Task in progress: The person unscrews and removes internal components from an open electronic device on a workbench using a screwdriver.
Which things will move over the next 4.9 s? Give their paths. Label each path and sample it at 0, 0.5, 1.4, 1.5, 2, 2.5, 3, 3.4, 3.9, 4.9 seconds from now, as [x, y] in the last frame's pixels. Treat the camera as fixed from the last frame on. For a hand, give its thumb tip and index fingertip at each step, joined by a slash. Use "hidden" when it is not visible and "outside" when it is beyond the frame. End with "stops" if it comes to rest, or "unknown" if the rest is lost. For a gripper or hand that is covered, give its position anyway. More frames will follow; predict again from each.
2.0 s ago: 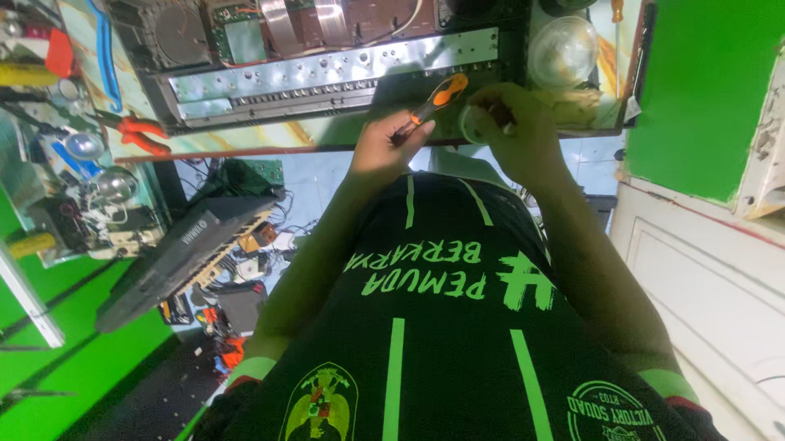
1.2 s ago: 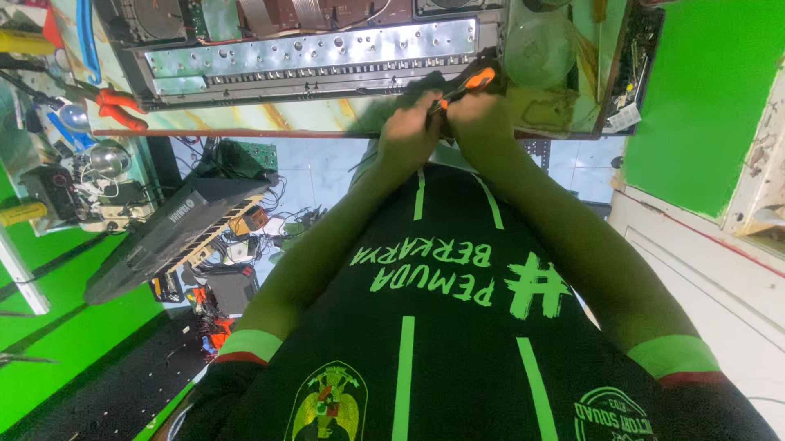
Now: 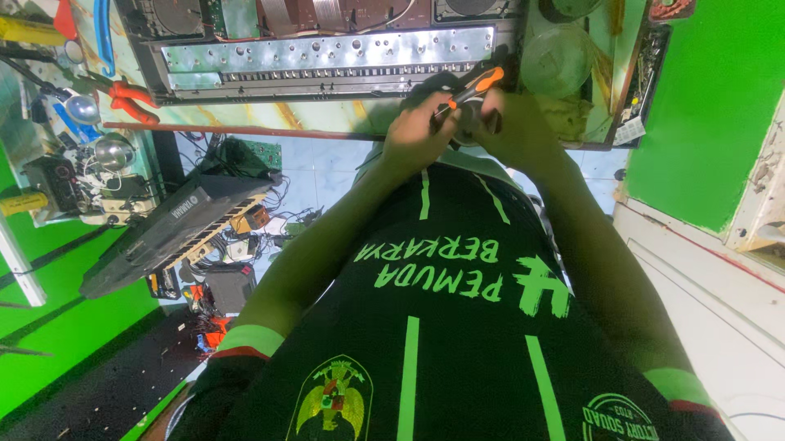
orange and black screwdriver: [466, 93] [474, 115] [490, 144] [486, 147] [491, 147] [534, 180] [531, 209] [554, 206] [566, 197] [585, 204]
small white cup: [473, 119] [480, 118] [695, 166] stops
left hand: [458, 114]/[455, 100] [450, 107]/[447, 129] [460, 141]/[470, 133] [458, 145]/[470, 139] [464, 135]/[466, 134] [466, 111]/[464, 102] [472, 84]/[466, 81] [430, 34]/[443, 30] [428, 40]/[444, 31] [450, 49]/[460, 45]
right hand: [472, 124]/[486, 122] [493, 125]/[499, 116] [477, 151]/[490, 132] [479, 156]/[492, 138] [483, 166]/[490, 122] [480, 162]/[487, 146] [467, 129]/[463, 118] [484, 125]/[490, 112] [497, 108]/[507, 107] [515, 114]/[518, 107]

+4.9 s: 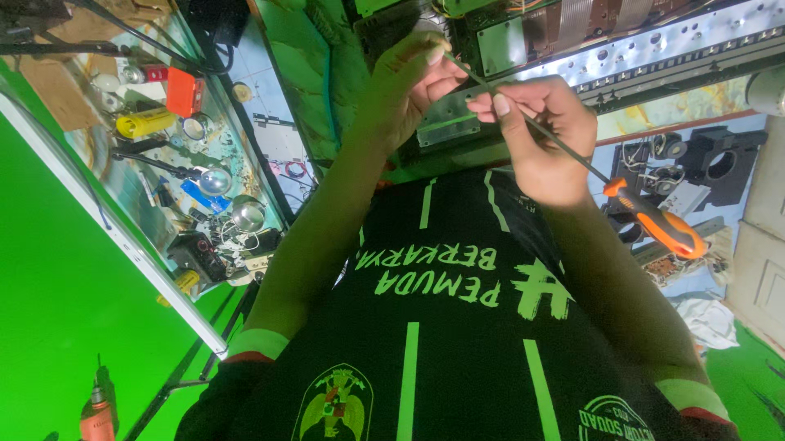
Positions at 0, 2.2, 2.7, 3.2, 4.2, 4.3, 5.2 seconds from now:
orange and black screwdriver: [596, 175] [576, 145] [590, 158] [616, 176] [564, 101] [560, 98] [548, 92]
right hand: [501, 102]/[504, 95] [537, 70]/[544, 68] [549, 83]/[557, 81] [562, 97]/[569, 91] [480, 64]/[481, 57] [475, 65]/[476, 59] [470, 62]/[464, 55]

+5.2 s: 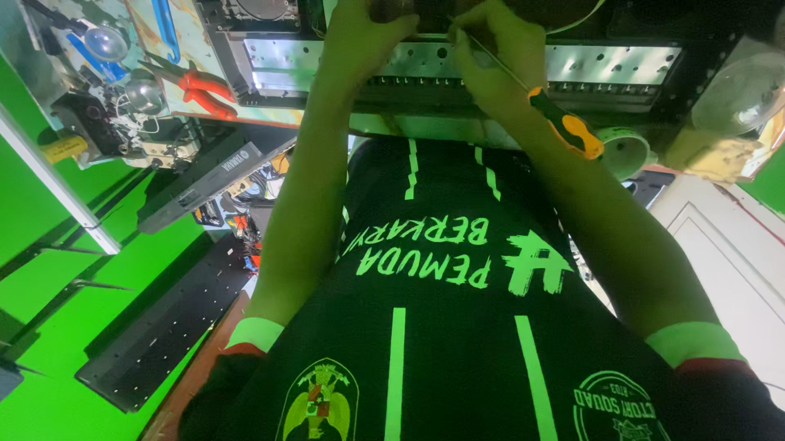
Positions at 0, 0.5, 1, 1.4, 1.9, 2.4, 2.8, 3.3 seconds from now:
orange and black screwdriver: [535, 94] [522, 89] [514, 82] [513, 80] [502, 71] [506, 75] [508, 77] [500, 74]
left hand: [412, 21]/[400, 3] [401, 10]/[389, 0] [402, 3]/outside [401, 4]/outside [401, 0]/[392, 7] [410, 3]/[395, 20] [409, 8]/[394, 29] [409, 10]/[398, 28]
right hand: [461, 33]/[457, 22] [444, 27]/[446, 16] [442, 25]/[441, 11] [437, 18]/[439, 9] [428, 18]/[428, 3] unknown

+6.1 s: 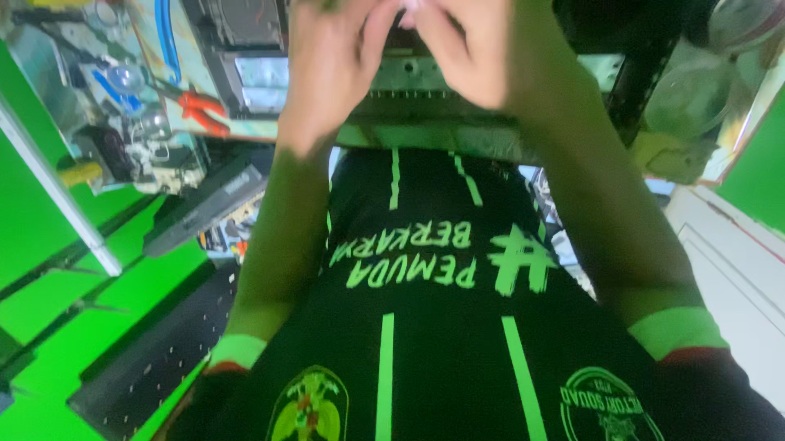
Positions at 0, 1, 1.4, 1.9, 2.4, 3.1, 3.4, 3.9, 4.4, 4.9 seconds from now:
orange and black screwdriver: hidden [402, 34] [396, 24] [397, 21] [391, 25] [390, 25] [393, 8] [398, 3] [382, 16] [390, 44]
left hand: [395, 0]/outside [397, 39]/outside [396, 28]/outside [394, 31]/[401, 6] [396, 27]/outside [395, 33]/outside [396, 22]/[395, 3] [394, 15]/outside [390, 28]/[394, 8] [392, 45]/[398, 7]
right hand: [429, 5]/[422, 8] [409, 40]/[383, 4] [401, 35]/[385, 3] [395, 45]/outside [409, 44]/outside [394, 32]/[383, 7] [395, 30]/outside [399, 22]/outside [392, 24]/outside [386, 42]/[369, 17]

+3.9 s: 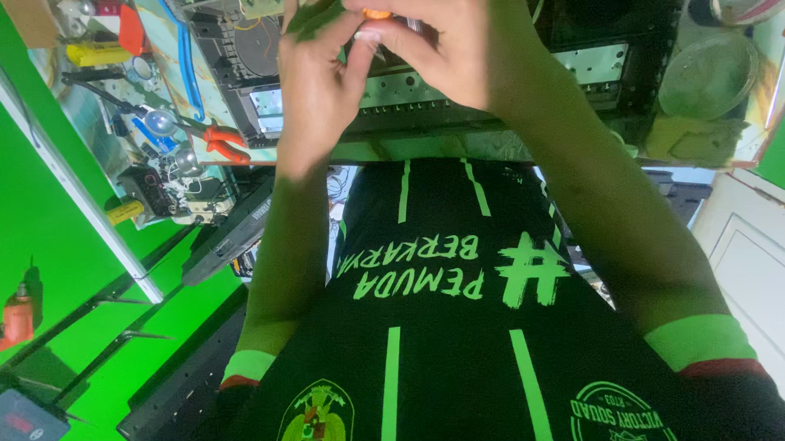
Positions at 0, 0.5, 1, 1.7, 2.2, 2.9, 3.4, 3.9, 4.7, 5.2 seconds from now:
orange and black screwdriver: [377, 12] [362, 27] [374, 53] [371, 69] [383, 59] [360, 42] [355, 43] [343, 38] [351, 19] [356, 23]
left hand: [375, 25]/outside [374, 37]/[375, 17] [378, 54]/[380, 16] [373, 64]/[367, 35] [375, 61]/[375, 5] [370, 50]/[374, 11] [365, 50]/[368, 20] [359, 41]/[353, 33] [353, 34]/[355, 8] [355, 49]/[358, 13]
right hand: [378, 31]/[362, 9] [370, 33]/[353, 8] [369, 51]/[349, 29] [373, 85]/[347, 50] [376, 91]/[344, 36] [369, 50]/[348, 34] [357, 50]/[332, 32] [354, 40]/[320, 20] [344, 36]/outside [349, 41]/[351, 12]

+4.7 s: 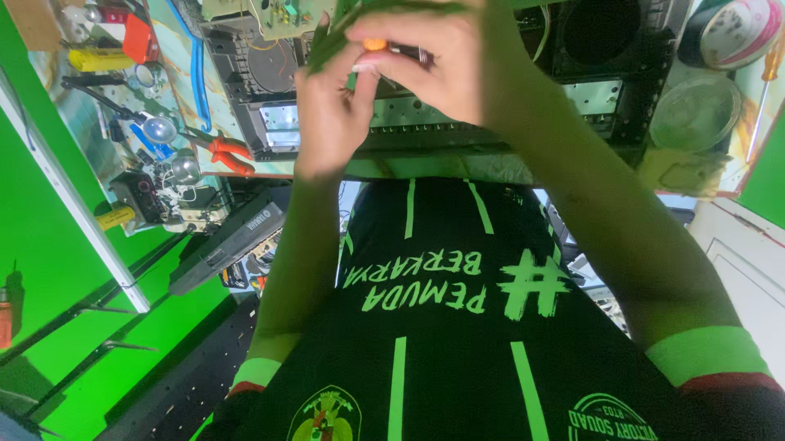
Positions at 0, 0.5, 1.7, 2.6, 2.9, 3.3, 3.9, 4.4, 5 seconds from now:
orange and black screwdriver: [374, 44] [378, 48] [363, 56] [341, 45] [282, 48] [371, 54] [395, 48] [379, 62] [469, 91]
left hand: [372, 58]/[376, 34] [374, 72]/[379, 39] [378, 58]/[380, 44] [358, 43]/[352, 30] [304, 62]/[313, 62] [390, 68]/[392, 56] [413, 58]/[413, 51] [389, 61]/[388, 52] [454, 113]/[455, 91]
right hand: [368, 59]/[354, 25] [372, 64]/[375, 38] [390, 57]/[375, 47] [441, 50]/[431, 49] [427, 81]/[421, 75] [419, 71]/[417, 51] [428, 64]/[436, 65] [445, 67]/[449, 51] [465, 108]/[467, 76]

